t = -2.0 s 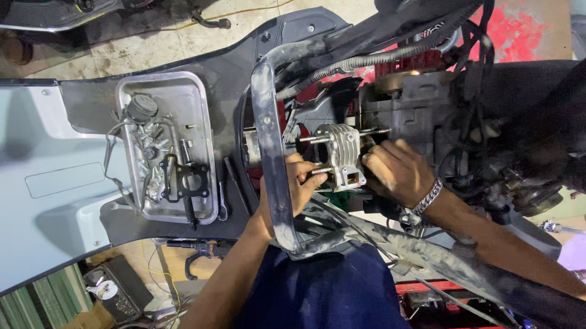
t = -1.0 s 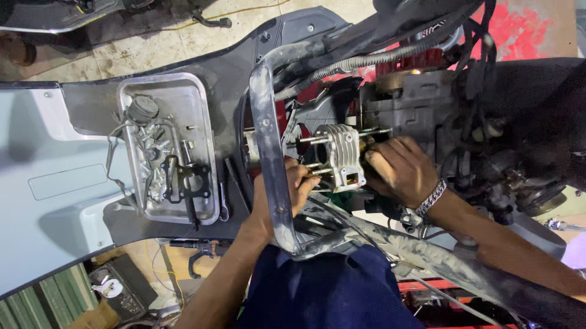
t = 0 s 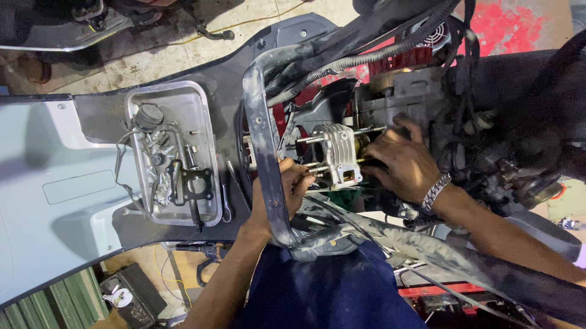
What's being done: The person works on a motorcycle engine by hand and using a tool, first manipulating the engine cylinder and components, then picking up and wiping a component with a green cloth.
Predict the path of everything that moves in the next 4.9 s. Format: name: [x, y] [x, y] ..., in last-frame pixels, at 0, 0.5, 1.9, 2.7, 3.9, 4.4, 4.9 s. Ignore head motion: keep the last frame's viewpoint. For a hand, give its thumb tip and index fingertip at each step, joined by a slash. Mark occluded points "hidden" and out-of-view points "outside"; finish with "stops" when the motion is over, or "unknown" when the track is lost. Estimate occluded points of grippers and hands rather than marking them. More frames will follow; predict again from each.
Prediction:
left hand: [314, 179]/[305, 170] [318, 183]/[301, 178] [304, 176]/[298, 167] [345, 141]/[331, 140] [339, 144]/[339, 141] [341, 142]/[336, 142] [315, 191]/[324, 106]
right hand: [367, 173]/[366, 154] [369, 173]/[361, 151] [384, 160]/[384, 142] [369, 151]/[355, 139] [377, 138]/[365, 146] [376, 136]/[367, 147] [378, 140]/[371, 146]

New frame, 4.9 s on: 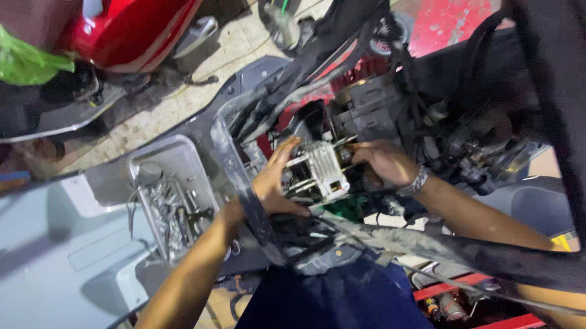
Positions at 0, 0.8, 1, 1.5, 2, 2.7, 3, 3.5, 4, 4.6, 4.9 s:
left hand: [310, 213]/[300, 135] [321, 204]/[308, 143] [320, 201]/[307, 142] [322, 202]/[309, 141] [321, 202]/[314, 142] [297, 198]/[289, 180] [311, 207]/[298, 189] [304, 210]/[294, 204] [310, 214]/[299, 192] [313, 200]/[308, 192] [315, 201]/[306, 194]
right hand: [360, 152]/[357, 158] [361, 156]/[363, 168] [360, 158]/[357, 165] [362, 159]/[357, 161] [360, 159]/[352, 154] [363, 165]/[347, 154] [358, 169]/[342, 157] [358, 169]/[343, 157] [357, 171]/[342, 163] [338, 213]/[303, 155] [343, 199]/[315, 152]

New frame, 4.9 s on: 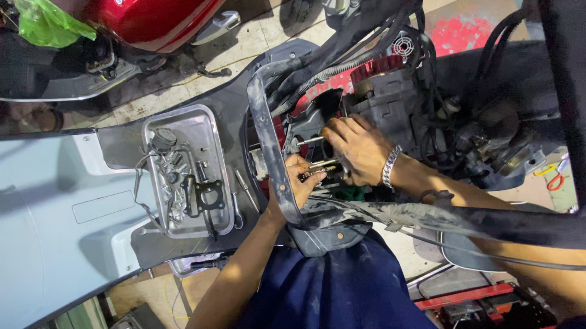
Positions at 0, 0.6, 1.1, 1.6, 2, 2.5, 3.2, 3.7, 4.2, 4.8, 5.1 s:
silver finned engine cylinder: [341, 154] [352, 139] stops
green cloth: [353, 193] [353, 193] [353, 193] hidden hidden hidden [354, 252] [392, 245] [389, 211] [345, 262] [353, 260]
left hand: [325, 176]/[315, 170] [319, 175]/[310, 171] [314, 176]/[307, 169] [258, 204]/[269, 181] [214, 295]/[245, 275] [253, 292]/[266, 284] [360, 260]/[364, 247] [373, 286]/[375, 262] [378, 222]/[377, 212] [366, 232]/[369, 221] [362, 237]/[367, 226]
right hand: [351, 179]/[329, 129] [379, 165]/[382, 116] [393, 164]/[398, 133] [427, 226]/[444, 207] [323, 302]/[315, 289] [331, 201]/[338, 197] [340, 281]/[351, 258] [392, 226]/[387, 227] [369, 231]/[388, 214] [366, 226]/[363, 221] [368, 230]/[367, 221]

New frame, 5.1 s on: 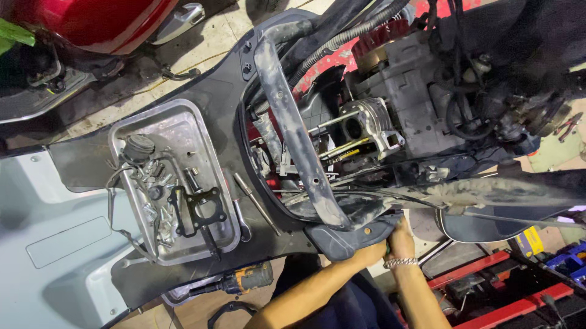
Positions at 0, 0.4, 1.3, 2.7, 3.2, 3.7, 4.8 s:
silver finned engine cylinder: [375, 126] [375, 126] [375, 126] [375, 126] [375, 126] [375, 126] [362, 122]
green cloth: [374, 258] [389, 253] [386, 239] [325, 214] [310, 161] [326, 151] [367, 229]
left hand: [385, 232]/[388, 220] [391, 252]/[388, 245] [167, 43]/[194, 39] outside [368, 16]/[379, 18] [333, 37]/[337, 32] [363, 116]/[349, 123]
right hand: [389, 223]/[385, 214] [394, 229]/[384, 229] [396, 208]/[393, 205] [310, 222]/[316, 204] [303, 186]/[320, 142] [334, 165]/[345, 145] [376, 219]/[384, 214]

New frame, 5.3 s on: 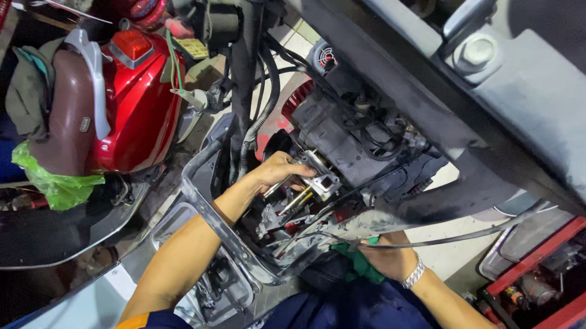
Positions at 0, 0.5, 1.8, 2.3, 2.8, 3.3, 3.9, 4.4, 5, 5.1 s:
green cloth: [359, 259] [363, 258] [368, 259] [372, 248] [379, 255] [376, 266] [377, 270] stops
left hand: [310, 170]/[312, 175] [312, 171]/[308, 177] [305, 168]/[295, 169] [288, 157]/[297, 169] [300, 171]/[298, 174] [298, 171]/[298, 169] [308, 154]/[305, 154] [308, 152]/[308, 154] [311, 147]/[312, 152] [309, 149]/[309, 156]
right hand: [356, 243]/[352, 233] [365, 235]/[355, 225] [360, 243]/[347, 240] [363, 220]/[352, 217] [389, 222]/[375, 219] [371, 220]/[354, 218] [363, 203]/[342, 208] [350, 226]/[338, 205] [347, 240]/[336, 207] [345, 240]/[334, 206]

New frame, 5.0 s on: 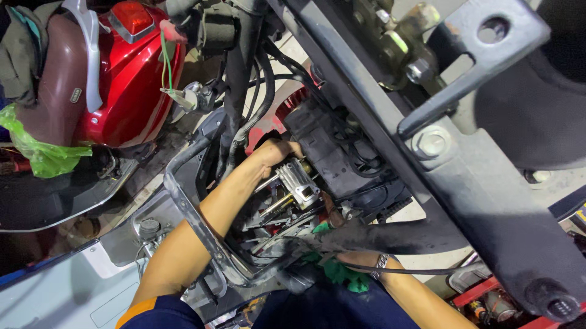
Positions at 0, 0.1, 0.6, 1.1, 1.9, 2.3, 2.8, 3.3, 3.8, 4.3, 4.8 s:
green cloth: [342, 273] [343, 274] [343, 277] [345, 278] [218, 314] [186, 289] [173, 273] stops
left hand: [301, 152]/[301, 157] [299, 153]/[297, 159] [299, 160]/[299, 160] [299, 184]/[302, 162] [240, 321]/[246, 305] [170, 299]/[179, 295] [227, 241]/[200, 222] [299, 212]/[268, 155] [293, 206]/[267, 156] [298, 208]/[269, 154] [298, 210]/[270, 155]
right hand: [324, 243]/[317, 210] [321, 243]/[316, 209] [321, 250]/[317, 208] [326, 245]/[329, 207] outside/[191, 309] outside [377, 225]/[363, 210] [293, 158]/[288, 148] [295, 158]/[293, 151] [297, 152]/[297, 145] [301, 153]/[299, 152]

